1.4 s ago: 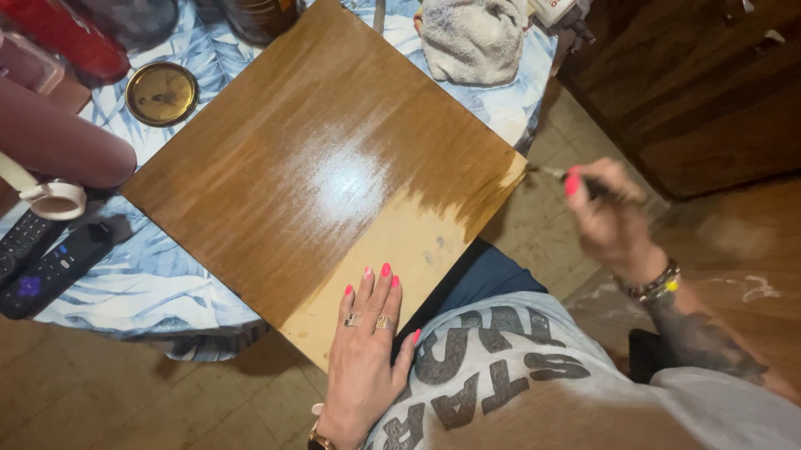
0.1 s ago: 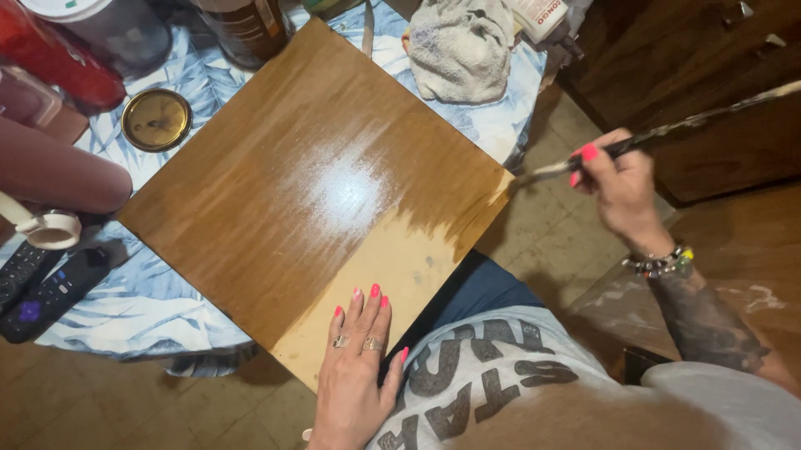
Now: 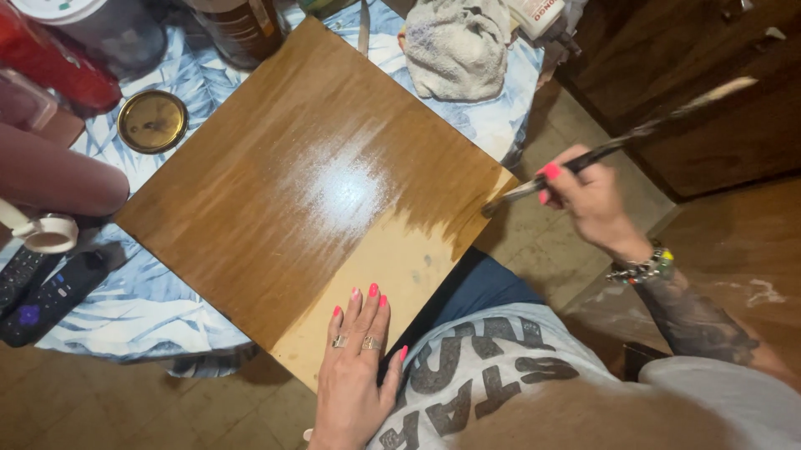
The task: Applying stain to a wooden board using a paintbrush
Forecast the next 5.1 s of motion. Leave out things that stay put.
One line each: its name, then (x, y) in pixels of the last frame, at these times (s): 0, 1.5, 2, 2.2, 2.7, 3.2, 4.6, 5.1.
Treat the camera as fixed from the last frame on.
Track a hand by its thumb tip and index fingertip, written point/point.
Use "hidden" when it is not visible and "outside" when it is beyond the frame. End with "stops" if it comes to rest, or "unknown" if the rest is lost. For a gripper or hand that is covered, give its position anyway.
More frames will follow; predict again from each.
long black-handled paintbrush: (613, 146) (641, 109) (649, 113) (661, 132) (571, 258) (547, 292) (554, 188) (537, 208)
left hand: (402, 348)/(388, 300) (403, 349)/(390, 301) (402, 348)/(390, 301) (402, 348)/(389, 301) (404, 355)/(386, 306) (398, 356)/(377, 309) (389, 358)/(368, 311) (391, 360)/(369, 311)
right hand: (553, 164)/(551, 173) (569, 127)/(569, 144) (576, 132)/(577, 148) (582, 144)/(583, 155) (496, 258)/(497, 264) (482, 272)/(482, 277) (487, 196)/(498, 194) (466, 222)/(475, 215)

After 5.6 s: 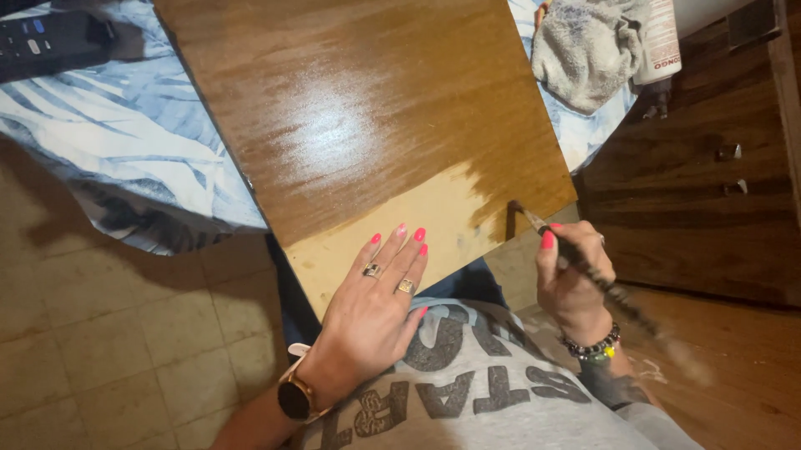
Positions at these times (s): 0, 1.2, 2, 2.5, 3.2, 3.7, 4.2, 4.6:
long black-handled paintbrush: (601, 283) (592, 293) (606, 319) (566, 364) (556, 358) (608, 280) (635, 272) (562, 341)
left hand: (428, 310)/(426, 250) (437, 317)/(449, 266) (416, 324)/(421, 283) (411, 328)/(417, 284) stops
right hand: (548, 236)/(549, 237) (543, 261)/(542, 257) (530, 287)/(526, 287) (506, 309)/(506, 301) (508, 312)/(505, 305) (558, 264)/(550, 268) (577, 252)/(572, 258) (512, 305)/(508, 298)

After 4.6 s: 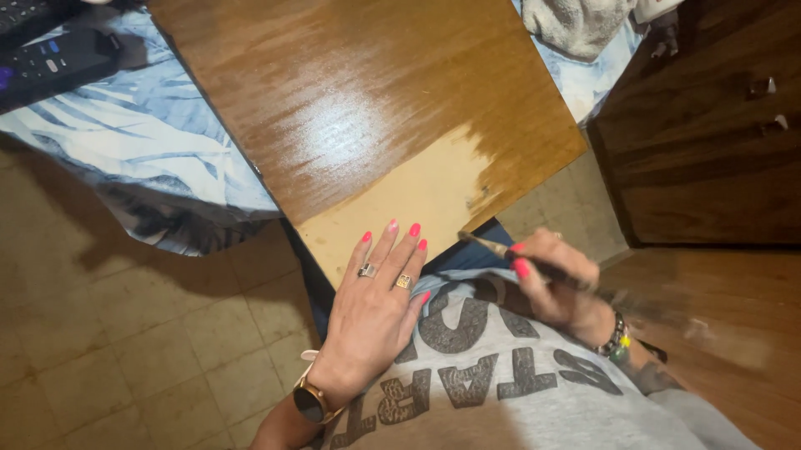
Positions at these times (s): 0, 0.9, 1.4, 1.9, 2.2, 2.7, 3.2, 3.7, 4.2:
long black-handled paintbrush: (579, 285) (622, 270) (706, 134) (619, 239) (698, 130) (593, 269) (703, 129) (630, 191) (599, 235)
right hand: (524, 257)/(519, 250) (554, 225)/(549, 225) (665, 127)/(655, 143) (529, 220)/(521, 221) (650, 120)/(646, 129) (509, 233)/(509, 236) (647, 117)/(647, 124) (544, 181)/(544, 186) (520, 200)/(516, 195)

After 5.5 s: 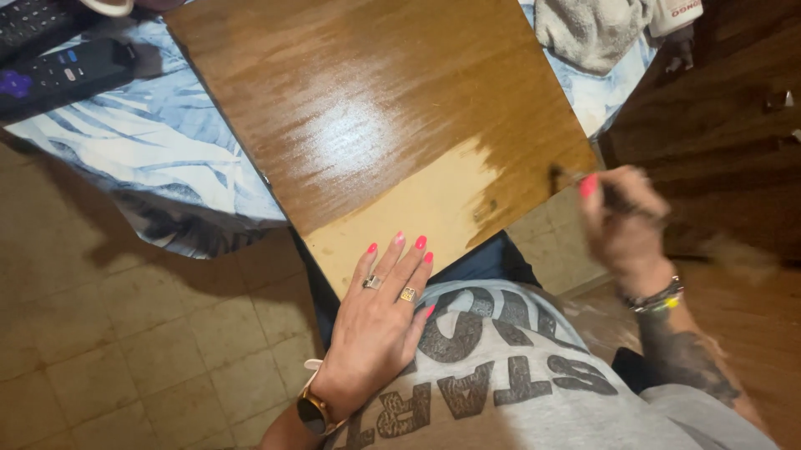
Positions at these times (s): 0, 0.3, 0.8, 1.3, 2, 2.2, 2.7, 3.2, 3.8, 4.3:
long black-handled paintbrush: (651, 216) (631, 232) (653, 250) (744, 156) (677, 216) (662, 212) (678, 195) (729, 126) (711, 115) (703, 113)
left hand: (429, 308)/(431, 257) (430, 305)/(433, 257) (432, 303)/(436, 256) (435, 299)/(440, 254) (431, 294)/(438, 251) (429, 293)/(439, 249) (448, 299)/(436, 247) (439, 294)/(434, 247) (436, 292)/(434, 247) (445, 295)/(438, 248)
right hand: (590, 185)/(591, 185) (557, 216)/(555, 222) (592, 199)/(590, 201) (698, 141)/(693, 152) (624, 177)/(627, 174) (578, 204)/(573, 203) (606, 156)/(606, 168) (661, 111)/(659, 118) (649, 107)/(645, 117) (645, 108)/(642, 117)

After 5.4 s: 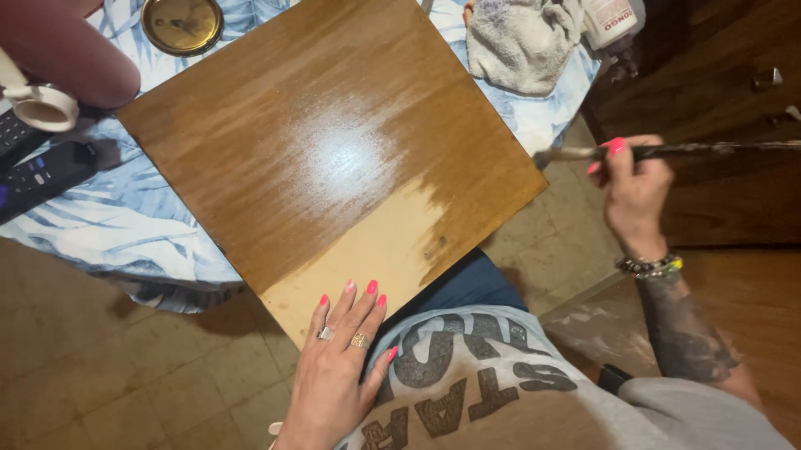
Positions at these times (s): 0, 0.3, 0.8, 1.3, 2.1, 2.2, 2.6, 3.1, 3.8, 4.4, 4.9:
long black-handled paintbrush: (676, 150) (591, 226) (599, 206) (614, 178) (665, 184) (592, 233) (631, 177) (583, 198) (584, 170) (622, 111) (621, 88)
left hand: (394, 348)/(385, 303) (393, 347)/(387, 301) (391, 346)/(386, 300) (388, 343)/(382, 299) (379, 344)/(378, 299) (381, 344)/(379, 300) (382, 345)/(378, 299) (378, 338)/(375, 297) stops
right hand: (613, 145)/(610, 154) (532, 224)/(525, 229) (536, 214)/(528, 215) (553, 180)/(548, 184) (597, 164)/(596, 165) (543, 204)/(544, 195) (556, 177)/(554, 182) (505, 196)/(504, 196) (512, 174)/(514, 175) (555, 118)/(557, 122) (553, 96)/(558, 101)

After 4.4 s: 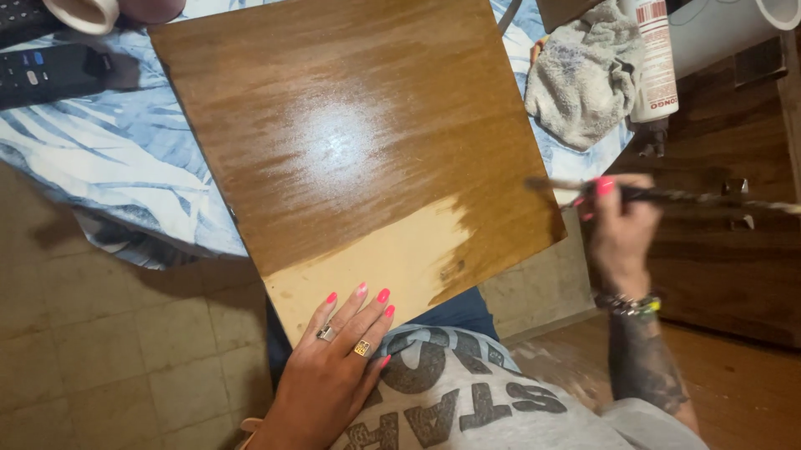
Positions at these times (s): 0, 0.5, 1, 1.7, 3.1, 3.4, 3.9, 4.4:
long black-handled paintbrush: (670, 196) (675, 175) (678, 189) (642, 239) outside outside outside outside
left hand: (386, 355)/(393, 317) (389, 355)/(395, 316) (390, 354)/(398, 314) (389, 356)/(401, 313) (412, 363)/(411, 326) (412, 366)/(414, 329) stops
right hand: (605, 183)/(603, 187) (609, 162)/(609, 168) (616, 179)/(611, 183) (581, 228)/(575, 229) outside outside outside outside

